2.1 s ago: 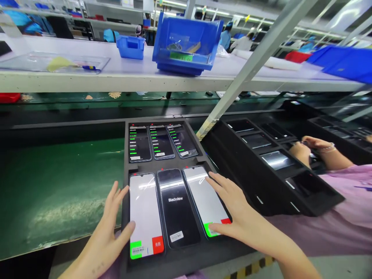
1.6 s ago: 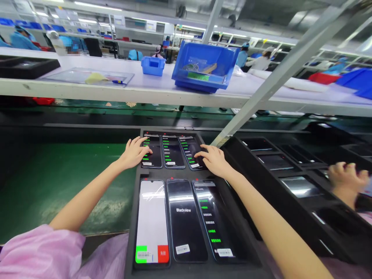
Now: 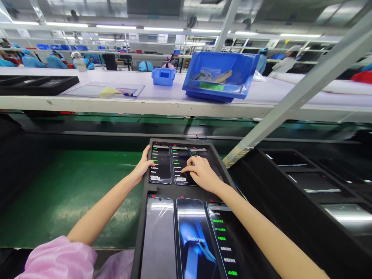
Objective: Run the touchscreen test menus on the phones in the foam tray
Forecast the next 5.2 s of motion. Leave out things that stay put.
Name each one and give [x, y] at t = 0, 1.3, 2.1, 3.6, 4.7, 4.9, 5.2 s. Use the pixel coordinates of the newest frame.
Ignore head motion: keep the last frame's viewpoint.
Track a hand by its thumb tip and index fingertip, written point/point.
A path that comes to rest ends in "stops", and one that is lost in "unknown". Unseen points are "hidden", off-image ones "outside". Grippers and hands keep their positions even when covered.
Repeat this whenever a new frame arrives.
left hand: [153, 164]/[150, 145] [153, 161]/[150, 146] [128, 265]/[151, 253] [140, 233]/[152, 219] [126, 247]/[142, 232] [124, 253]/[144, 226] [122, 250]/[143, 223]
right hand: [192, 169]/[181, 174] [214, 166]/[201, 164] [280, 275]/[250, 260] [255, 252]/[236, 233] outside outside outside/[236, 269]

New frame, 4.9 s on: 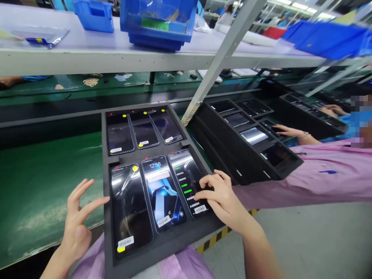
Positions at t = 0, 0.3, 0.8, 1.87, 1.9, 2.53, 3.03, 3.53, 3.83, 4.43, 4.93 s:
left hand: [89, 230]/[108, 198] [86, 229]/[107, 195] [91, 225]/[111, 195] [93, 181]/[107, 163] [94, 175]/[107, 159] [108, 204]/[125, 197] [112, 177]/[125, 171] unknown
right hand: [211, 193]/[196, 201] [211, 194]/[192, 192] [211, 186]/[193, 178] [204, 165]/[193, 157] [201, 160]/[191, 152] [195, 173]/[184, 174] [186, 152]/[177, 153] [162, 127]/[159, 131] [147, 136]/[143, 139] [202, 181]/[189, 180] [181, 128]/[174, 134]

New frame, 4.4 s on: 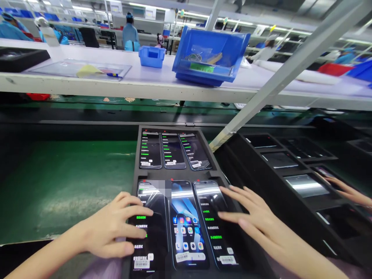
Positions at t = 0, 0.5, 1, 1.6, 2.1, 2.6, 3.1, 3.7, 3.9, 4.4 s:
left hand: [135, 246]/[145, 238] [139, 145]/[145, 155] [137, 128]/[140, 123] [144, 154]/[135, 134] [144, 154]/[134, 138] [141, 175]/[132, 154] [138, 223]/[126, 186] [136, 237]/[127, 189] [142, 237]/[129, 188] [142, 230]/[128, 191]
right hand: [234, 224]/[217, 217] [213, 157]/[203, 160] [179, 145]/[175, 149] [192, 156]/[183, 154] [209, 152]/[196, 154] [227, 175]/[209, 172] [251, 253]/[222, 235] [241, 259]/[215, 238] [240, 258]/[215, 237] [257, 262]/[228, 248]

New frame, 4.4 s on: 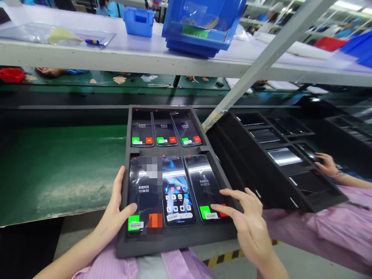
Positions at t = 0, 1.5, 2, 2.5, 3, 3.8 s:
left hand: [136, 199]/[120, 168] [134, 147]/[135, 137] [132, 147]/[136, 142] [133, 147]/[135, 138] [133, 147]/[134, 137] unknown
right hand: [235, 213]/[212, 206] [171, 141]/[164, 140] [197, 182]/[182, 175] [197, 203]/[181, 199] [190, 213]/[175, 205] [195, 202]/[180, 199]

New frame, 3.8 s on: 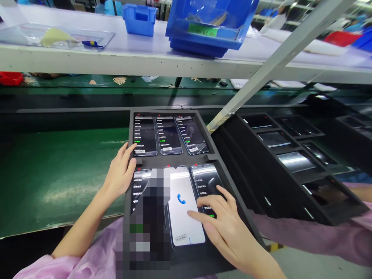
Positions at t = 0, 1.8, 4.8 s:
right hand: [206, 223]/[188, 218] [185, 227]/[174, 205] [195, 160]/[184, 154]

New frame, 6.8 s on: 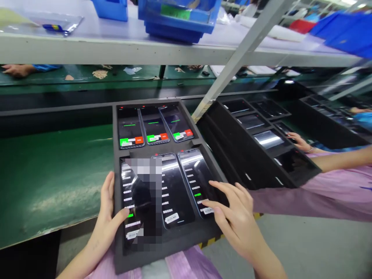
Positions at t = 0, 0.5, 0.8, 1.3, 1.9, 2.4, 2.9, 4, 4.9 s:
left hand: [127, 201]/[107, 174] [125, 217]/[111, 179] [131, 222]/[115, 180] [125, 177]/[121, 159] [125, 177]/[122, 161] [125, 177]/[124, 162] [119, 170]/[116, 153] [124, 214]/[114, 179] [124, 172]/[118, 151]
right hand: [217, 209]/[201, 205] [191, 213]/[177, 207] [191, 212]/[178, 207] [182, 178]/[172, 173] [178, 175]/[171, 166] [174, 190]/[168, 169] [168, 209]/[157, 173] [196, 166]/[192, 147] [189, 175]/[183, 161]

